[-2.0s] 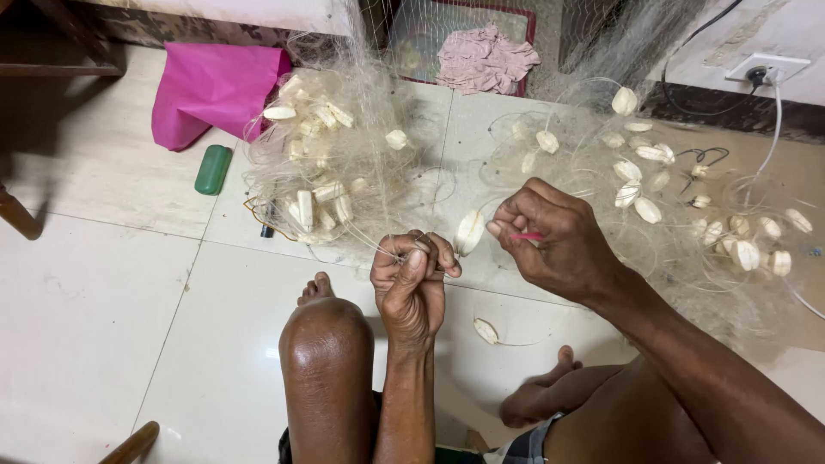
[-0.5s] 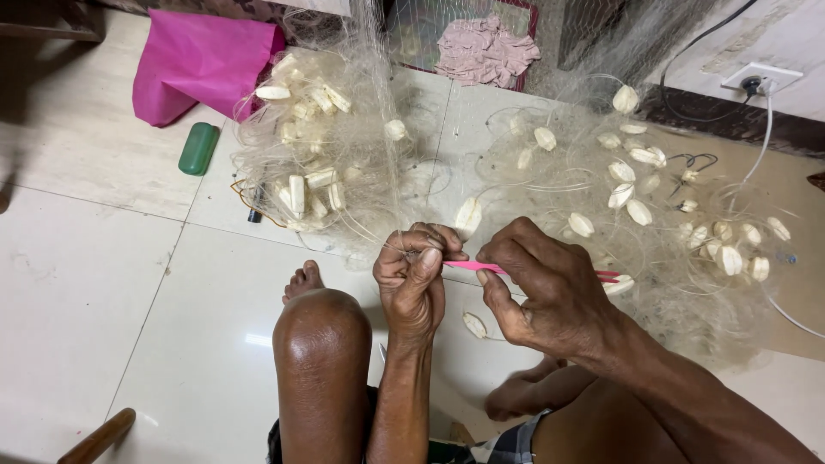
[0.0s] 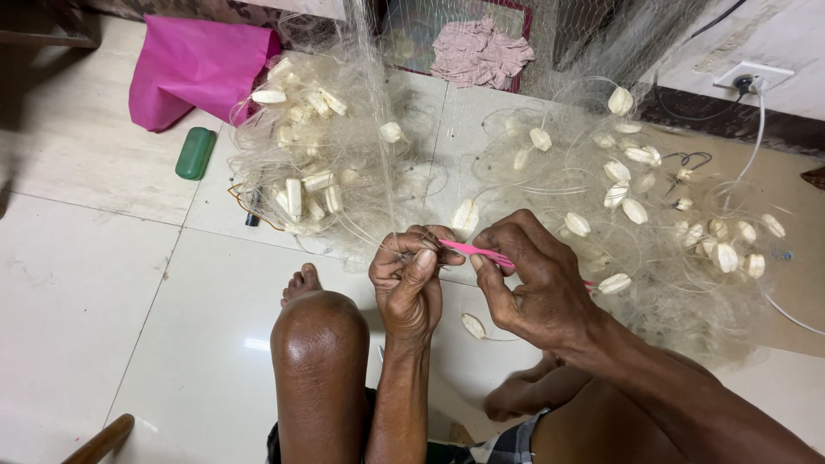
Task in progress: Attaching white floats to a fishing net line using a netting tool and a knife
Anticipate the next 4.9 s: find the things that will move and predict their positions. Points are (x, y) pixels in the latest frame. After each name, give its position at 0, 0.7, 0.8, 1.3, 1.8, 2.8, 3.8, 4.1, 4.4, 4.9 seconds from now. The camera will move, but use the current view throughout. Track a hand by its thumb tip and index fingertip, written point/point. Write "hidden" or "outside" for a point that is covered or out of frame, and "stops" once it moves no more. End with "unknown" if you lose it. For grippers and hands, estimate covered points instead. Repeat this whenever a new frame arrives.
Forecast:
pink netting needle: (500, 259) (481, 257) (486, 257) (401, 272) (535, 272) (679, 253) (596, 205) (473, 198) (469, 216) (511, 204)
white oval float: (465, 217) (484, 216) (488, 213) (469, 209) (448, 205) (433, 232) (436, 222) (433, 224) (440, 216) (447, 217)
clear fishing net line: (400, 247) (406, 240) (410, 242) (417, 222) (407, 234) (365, 245) stops
left hand: (428, 253)/(427, 253) (427, 248)/(432, 252) (432, 253)/(437, 258) (431, 240)/(439, 240) (447, 244)/(449, 246) (393, 250)/(395, 235) (416, 264)/(419, 247) (402, 249)/(412, 246) stops
right hand: (483, 250)/(476, 244) (458, 267)/(466, 247) (449, 273)/(463, 245) (421, 254)/(422, 262) (554, 280)/(573, 266) (632, 260)/(628, 259) (530, 193)/(525, 168) (441, 214)/(407, 178) (438, 233)/(403, 209) (461, 218)/(458, 211)

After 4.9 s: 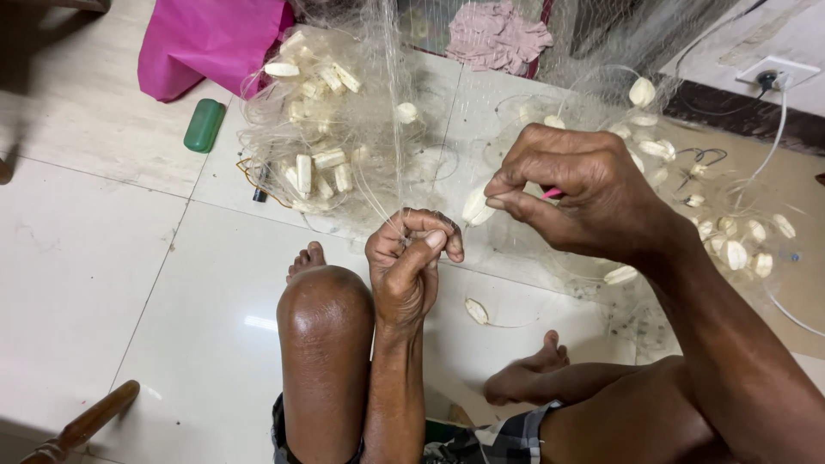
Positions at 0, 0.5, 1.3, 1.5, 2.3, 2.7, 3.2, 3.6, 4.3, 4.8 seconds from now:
pink netting needle: (552, 193) (555, 184) (549, 236) (526, 296) (521, 176) (579, 120) (520, 221) (536, 147) (513, 223) (570, 203)
white oval float: (480, 204) (493, 203) (476, 181) (481, 180) (481, 197) (476, 202) (469, 203) (463, 209) (472, 209) (457, 210)
left hand: (435, 239)/(443, 230) (447, 245)/(447, 227) (454, 233)/(441, 221) (465, 240)/(446, 222) (421, 226)/(428, 226) (422, 230)/(428, 227) (421, 228)/(428, 222) (417, 231)/(425, 228) (427, 230)/(439, 227) (419, 233)/(425, 227)
right hand: (498, 205)/(496, 198) (506, 192)/(510, 193) (506, 245)/(514, 256) (489, 313)/(504, 324) (535, 180)/(501, 190) (586, 131)/(552, 107) (497, 235)/(485, 238) (553, 156)/(551, 160) (471, 233)/(481, 231) (524, 214)/(539, 220)

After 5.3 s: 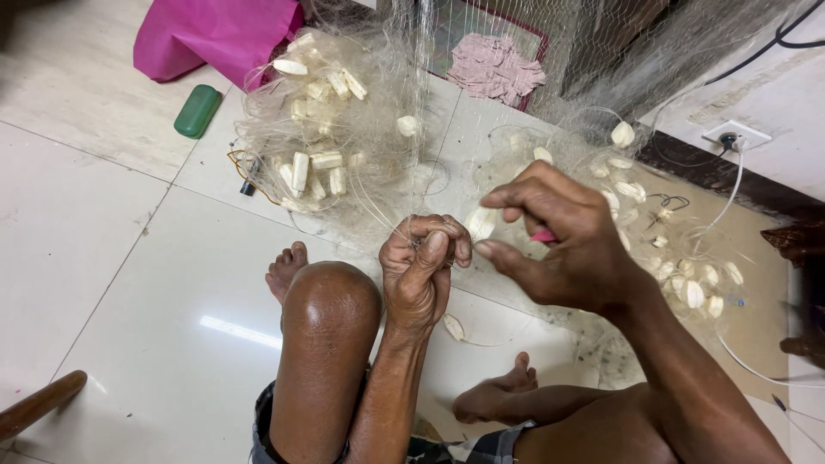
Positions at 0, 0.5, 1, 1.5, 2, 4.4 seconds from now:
pink netting needle: (544, 236) (513, 321) (514, 299) (550, 232) (521, 244) hidden
white oval float: (481, 223) (482, 221) (487, 238) (486, 237) (498, 235) (513, 227)
clear fishing net line: (402, 236) (402, 229) (406, 230) (404, 235) (416, 235) (436, 223)
left hand: (440, 240)/(447, 235) (433, 233)/(451, 231) (451, 258)/(451, 233) (454, 259)/(452, 237) (475, 263)/(470, 244) (488, 258)/(487, 238)
right hand: (486, 242)/(486, 206) (474, 298)/(471, 296) (448, 351)/(458, 306) (505, 222)/(510, 215) (492, 251)/(497, 229) (812, 160)/(820, 96)

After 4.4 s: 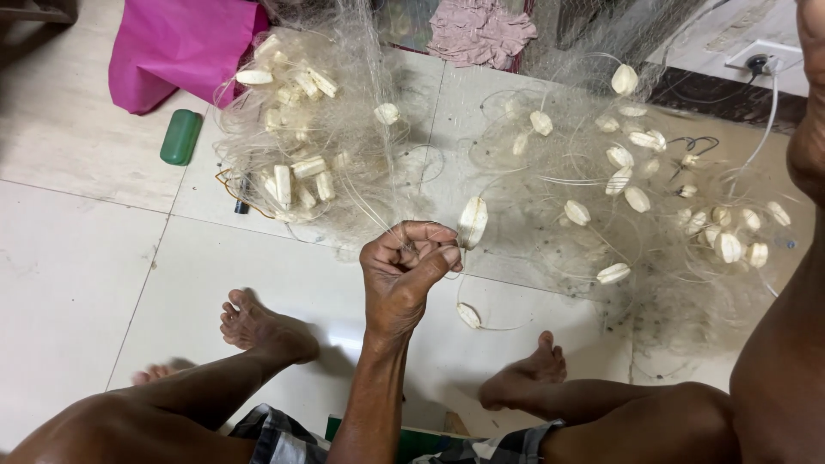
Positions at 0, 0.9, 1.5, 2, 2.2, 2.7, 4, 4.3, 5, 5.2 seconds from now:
pink netting needle: hidden (743, 46) (512, 247) (521, 257) (526, 245) (518, 236) (525, 232) (533, 285) (557, 234) (554, 226)
white oval float: (473, 222) (461, 220) (449, 209) (450, 217) (458, 222) (461, 221) (451, 218) (444, 205) (449, 217) (450, 218)
clear fishing net line: (391, 231) (376, 240) (361, 246) (359, 246) (364, 242) (371, 232) (364, 236) stops
left hand: (452, 258)/(447, 237) (447, 253)/(440, 244) (437, 256)/(430, 246) (437, 264)/(431, 251) (439, 265)/(434, 250) (442, 253)/(435, 242) (435, 256)/(427, 249) (444, 252)/(430, 232) (398, 231)/(414, 232) (387, 230)/(413, 234)
right hand: (817, 85)/(806, 10) (711, 65)/(705, 41) (469, 262)/(474, 234) (472, 257)/(477, 261) (474, 254)/(481, 255) (477, 235)/(478, 241) (474, 234)/(485, 243) (489, 281)/(510, 298) (486, 246)/(495, 247) (482, 244)/(502, 235)

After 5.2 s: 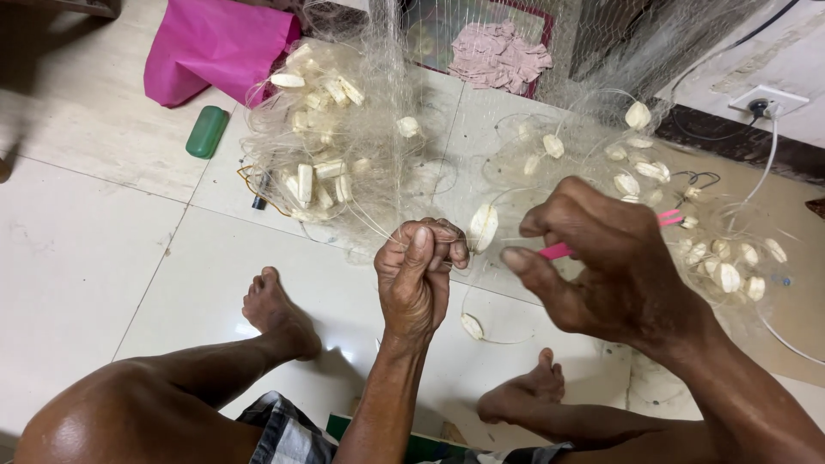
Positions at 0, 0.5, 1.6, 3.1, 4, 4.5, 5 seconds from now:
pink netting needle: (586, 241) (679, 194) (608, 276) (523, 252) (456, 312) (496, 235) (487, 237)
white oval float: (483, 227) (480, 233) (455, 206) (502, 232) (517, 237) (480, 216) (484, 218)
clear fishing net line: (396, 240) (392, 241) (384, 219) (421, 241) (437, 231) (409, 240) (416, 239)
left hand: (422, 234)/(446, 240) (415, 232)/(444, 239) (411, 209)/(430, 203) (444, 238)/(471, 237) (469, 230)/(492, 229) (449, 234)/(471, 226) (460, 233)/(482, 225)
right hand: (516, 253)/(535, 246) (740, 137)/(691, 152) (621, 284)/(607, 261) (495, 254)/(498, 250) (401, 434)/(397, 430) (505, 250)/(492, 230) (501, 246)/(503, 231)

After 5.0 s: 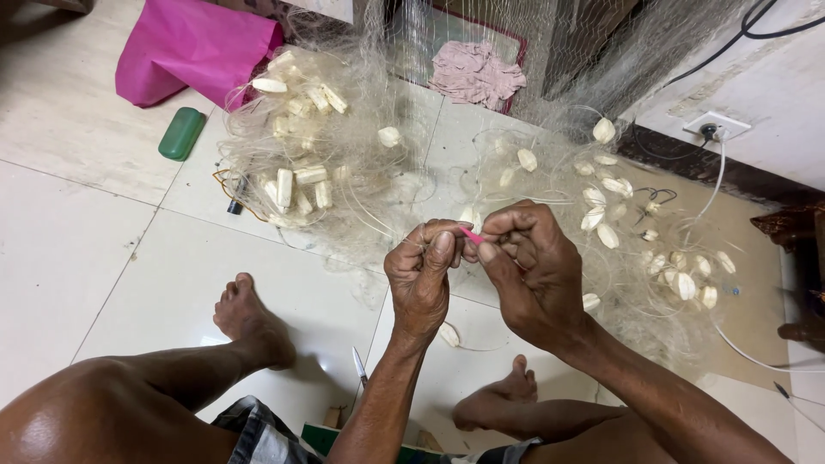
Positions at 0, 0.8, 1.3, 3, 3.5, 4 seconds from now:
pink netting needle: (473, 237) (507, 309) (641, 355) hidden hidden (683, 163)
clear fishing net line: (404, 238) (400, 226) (383, 223) (386, 227) (397, 227) (403, 227)
left hand: (446, 233)/(467, 226) (445, 233)/(455, 224) (429, 229)/(438, 217) (438, 237)/(442, 227) (453, 251)/(454, 242) (462, 246)/(462, 238)
right hand: (486, 246)/(489, 232) (515, 324)/(499, 298) (691, 376)/(695, 303) unknown

